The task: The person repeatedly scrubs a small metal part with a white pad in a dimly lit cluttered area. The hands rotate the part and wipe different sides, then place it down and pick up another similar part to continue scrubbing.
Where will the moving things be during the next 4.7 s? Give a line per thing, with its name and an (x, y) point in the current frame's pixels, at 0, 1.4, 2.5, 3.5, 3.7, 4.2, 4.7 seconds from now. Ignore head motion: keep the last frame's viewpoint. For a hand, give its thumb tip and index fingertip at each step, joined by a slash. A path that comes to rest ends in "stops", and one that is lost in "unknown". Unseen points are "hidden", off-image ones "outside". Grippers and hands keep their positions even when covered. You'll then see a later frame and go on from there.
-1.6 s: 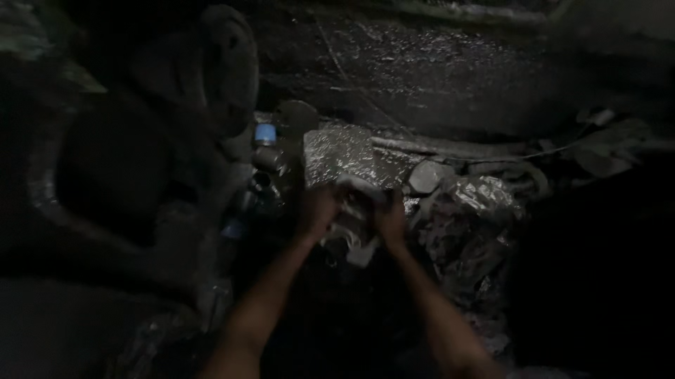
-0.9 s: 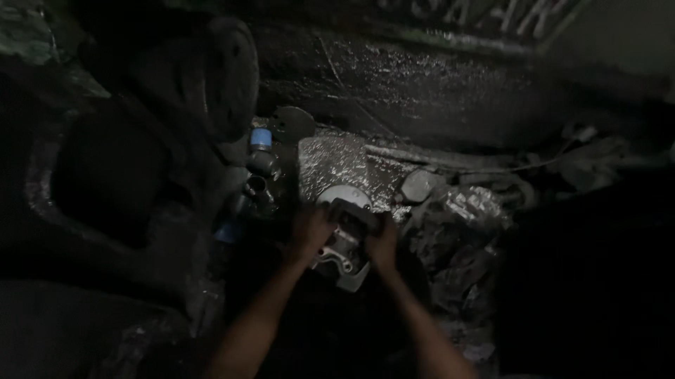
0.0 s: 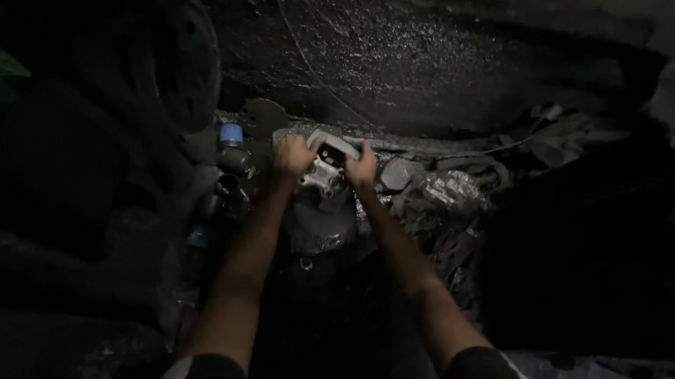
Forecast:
small metal cylinder head: (326, 165) (329, 207) (326, 174) (325, 217) (322, 177) (322, 178) (325, 212)
left hand: (327, 139)/(303, 149) (320, 179)/(304, 186) (321, 142)/(303, 155) (316, 186)/(308, 184) (313, 149)/(296, 160) (315, 150)/(296, 158) (319, 179)/(302, 191)
right hand: (349, 150)/(354, 140) (347, 182)/(352, 164) (346, 155)/(347, 141) (342, 192)/(345, 175) (340, 157)/(342, 141) (343, 159)/(343, 142) (347, 188)/(350, 170)

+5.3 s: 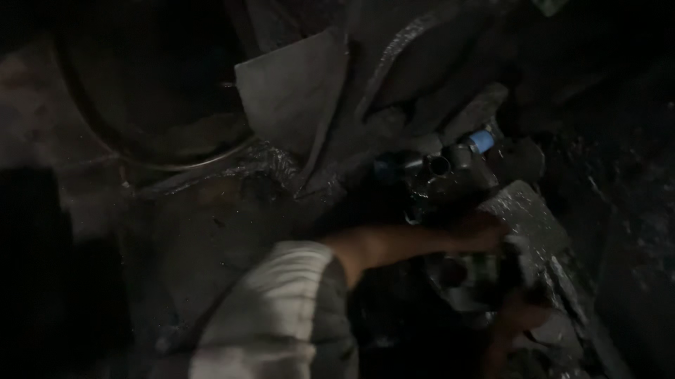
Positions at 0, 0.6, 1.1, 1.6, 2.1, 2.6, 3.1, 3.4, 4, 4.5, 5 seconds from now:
small metal cylinder head: (487, 274) (486, 275) (466, 290) (486, 284) (512, 256) (510, 250) (496, 259) (473, 269) (476, 271) (511, 253) (500, 261)
left hand: (517, 255)/(513, 235) (513, 251)/(514, 239) (476, 263)/(481, 252) (516, 252)/(505, 249) (551, 241)/(532, 227) (549, 236)/(523, 220) (526, 243)/(520, 226) (496, 248)/(496, 236) (507, 248)/(488, 239) (547, 234)/(518, 221) (525, 242)/(498, 231)
right hand: (539, 262)/(547, 268) (529, 274)/(539, 272) (503, 286)/(514, 296) (527, 277)/(540, 280) (546, 266)/(572, 265) (542, 263)/(562, 259) (522, 271)/(546, 265) (510, 278)/(530, 274) (513, 281)/(527, 277) (545, 264)/(560, 263) (529, 273)/(553, 273)

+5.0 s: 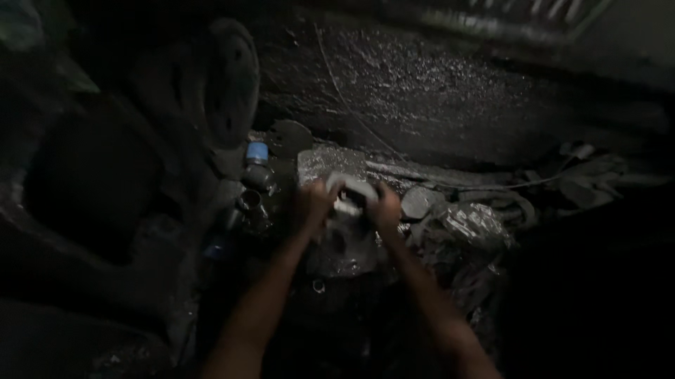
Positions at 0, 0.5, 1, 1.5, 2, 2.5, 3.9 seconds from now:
small metal cylinder head: (348, 208) (342, 251) (343, 267) (343, 258) (343, 214) (345, 197) (341, 237)
left hand: (342, 183)/(325, 194) (337, 222)/(327, 219) (334, 226)/(324, 235) (337, 218)/(324, 226) (336, 190)/(318, 208) (340, 168)/(322, 176) (335, 204)/(323, 209)
right hand: (367, 194)/(375, 180) (366, 227)/(370, 210) (369, 245)/(371, 225) (366, 230)/(367, 215) (362, 196)/(367, 178) (365, 180)/(372, 166) (363, 214)/(367, 201)

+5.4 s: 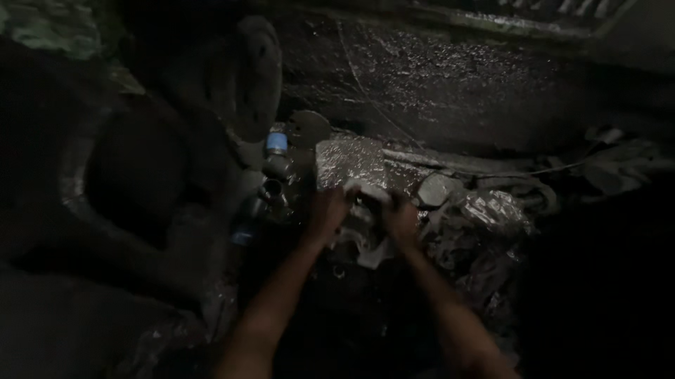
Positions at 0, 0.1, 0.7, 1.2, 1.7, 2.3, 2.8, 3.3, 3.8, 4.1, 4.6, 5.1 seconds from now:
small metal cylinder head: (363, 223) (365, 190) (366, 188) (367, 223) (363, 249) (363, 252) (362, 221) (362, 189) (356, 184) (360, 259) (356, 237) (356, 198)
left hand: (360, 188)/(343, 200) (363, 157)/(342, 169) (363, 159)/(344, 170) (361, 188)/(347, 199) (357, 208)/(342, 211) (357, 211)/(346, 215) (353, 192)/(343, 189) (357, 161)/(338, 167) (348, 155)/(331, 166) (347, 237)/(336, 239) (347, 207)/(336, 216) (348, 167)/(328, 174)
right hand: (380, 202)/(393, 191) (381, 172)/(391, 158) (386, 176)/(392, 161) (388, 204)/(391, 187) (388, 227)/(393, 207) (388, 232)/(392, 212) (386, 204)/(390, 187) (380, 176)/(386, 163) (375, 164)/(384, 149) (384, 232)/(392, 217) (382, 214)/(383, 204) (374, 184)/(384, 163)

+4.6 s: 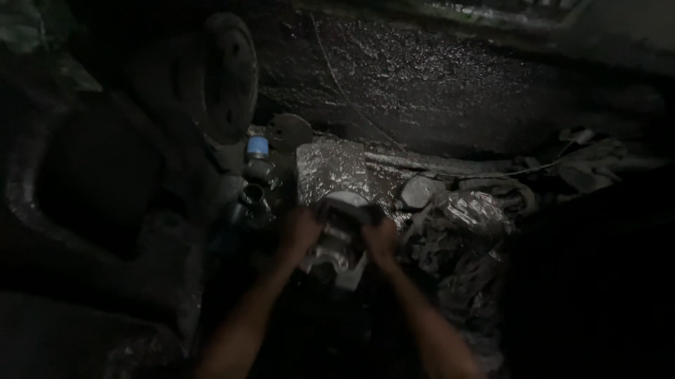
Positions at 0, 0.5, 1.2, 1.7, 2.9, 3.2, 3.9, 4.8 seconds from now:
small metal cylinder head: (340, 242) (339, 202) (337, 255) (337, 230) (343, 226) (344, 196) (343, 178) (341, 185)
left hand: (330, 211)/(319, 221) (330, 171)/(310, 179) (324, 218)/(314, 218) (329, 197)/(315, 199) (329, 202)/(323, 200) (339, 169)/(325, 162) (342, 145)/(325, 151) (336, 186)/(327, 176)
right hand: (366, 218)/(366, 208) (356, 188)/(366, 167) (357, 233)/(363, 218) (361, 204)/(362, 187) (366, 206)/(376, 194) (364, 177)/(372, 165) (367, 160)/(368, 148) (359, 180)/(360, 148)

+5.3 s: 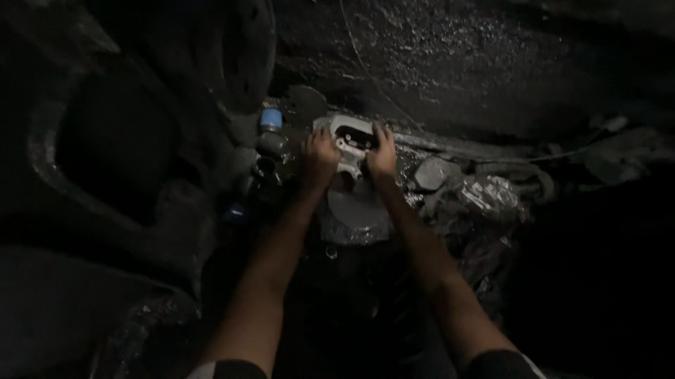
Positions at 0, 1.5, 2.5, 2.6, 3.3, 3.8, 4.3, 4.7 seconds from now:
small metal cylinder head: (351, 153) (355, 215) (362, 205) (363, 220) (339, 275) (333, 305) (343, 299) (370, 270)
left hand: (334, 142)/(328, 128) (333, 198)/(334, 188) (349, 169)/(328, 166) (351, 190)/(335, 180) (321, 297)/(319, 254) (307, 326)/(324, 279) (315, 299)/(322, 265) (343, 288)/(349, 261)
right hand: (374, 152)/(377, 119) (377, 208)/(379, 178) (385, 176)/(394, 170) (386, 193)/(393, 177) (369, 301)/(362, 250) (347, 326)/(331, 278) (360, 313)/(354, 301) (348, 359)/(338, 358)

